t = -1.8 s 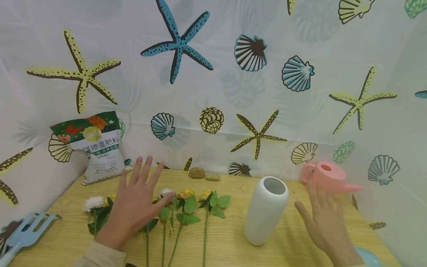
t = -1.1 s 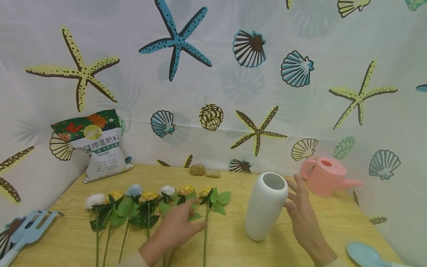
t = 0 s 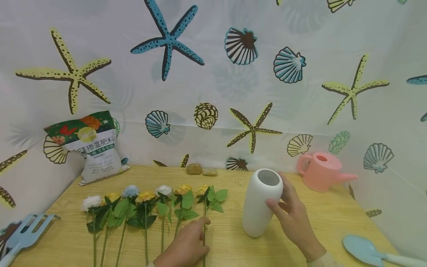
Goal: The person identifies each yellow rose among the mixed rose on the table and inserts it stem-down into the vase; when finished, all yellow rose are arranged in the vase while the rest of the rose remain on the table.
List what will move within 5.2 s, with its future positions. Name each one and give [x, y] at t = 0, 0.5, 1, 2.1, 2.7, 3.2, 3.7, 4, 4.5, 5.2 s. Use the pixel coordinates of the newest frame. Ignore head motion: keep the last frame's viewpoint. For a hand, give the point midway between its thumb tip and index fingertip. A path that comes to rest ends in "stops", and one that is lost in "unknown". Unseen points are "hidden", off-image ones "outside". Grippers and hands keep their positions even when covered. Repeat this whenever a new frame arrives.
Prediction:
yellow rose: [206, 197] [211, 197] [212, 182] [168, 135] [180, 123] [194, 119] [229, 116] [234, 118] [237, 125] [246, 130]
left hand: [206, 229] [204, 232] [208, 212] [205, 153] [221, 149] [229, 153] [246, 161] stops

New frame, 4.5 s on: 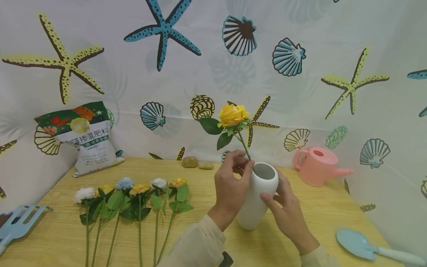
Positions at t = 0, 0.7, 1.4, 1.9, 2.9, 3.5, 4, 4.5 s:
yellow rose: [234, 119] [243, 124] [253, 144] [257, 152] [265, 163] stops
left hand: [242, 156] [245, 158] [245, 161] [242, 165] [179, 188] [172, 215] [170, 219] [173, 215]

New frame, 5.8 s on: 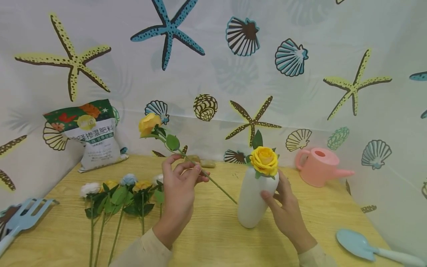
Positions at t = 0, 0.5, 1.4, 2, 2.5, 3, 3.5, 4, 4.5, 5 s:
yellow rose: [153, 128] [146, 118] [160, 115] [195, 114] [224, 116] [241, 125] [249, 136] [252, 147] stops
left hand: [187, 157] [195, 142] [211, 141] [229, 146] [239, 151] [246, 159] [246, 161] [245, 163] [213, 176] [165, 187]

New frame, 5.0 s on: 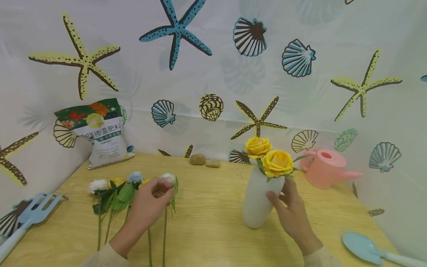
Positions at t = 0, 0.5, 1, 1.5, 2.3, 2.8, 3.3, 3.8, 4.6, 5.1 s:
yellow rose: [149, 188] [149, 188] [149, 188] [148, 188] [157, 150] [183, 128] [188, 108] [170, 115] [166, 125] [187, 124]
left hand: [171, 185] [151, 201] [152, 210] [152, 214] [165, 181] [195, 163] [215, 150] [213, 144] [216, 146] [225, 148]

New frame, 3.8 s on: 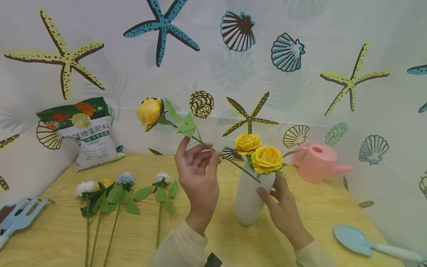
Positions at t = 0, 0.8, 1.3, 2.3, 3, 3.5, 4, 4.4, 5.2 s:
yellow rose: [153, 114] [150, 124] [173, 123] [205, 130] [228, 131] [239, 137] [243, 141] stops
left hand: [201, 143] [203, 145] [213, 146] [233, 153] [239, 156] [241, 159] [241, 165] [231, 165] [153, 165]

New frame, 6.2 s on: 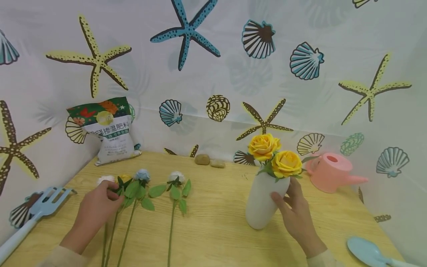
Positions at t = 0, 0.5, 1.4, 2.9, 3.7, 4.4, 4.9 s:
yellow rose: [123, 181] [124, 181] [119, 167] [197, 97] [190, 96] [242, 129] [251, 140]
left hand: [122, 188] [121, 201] [120, 190] [227, 143] [229, 138] [254, 154] [257, 159]

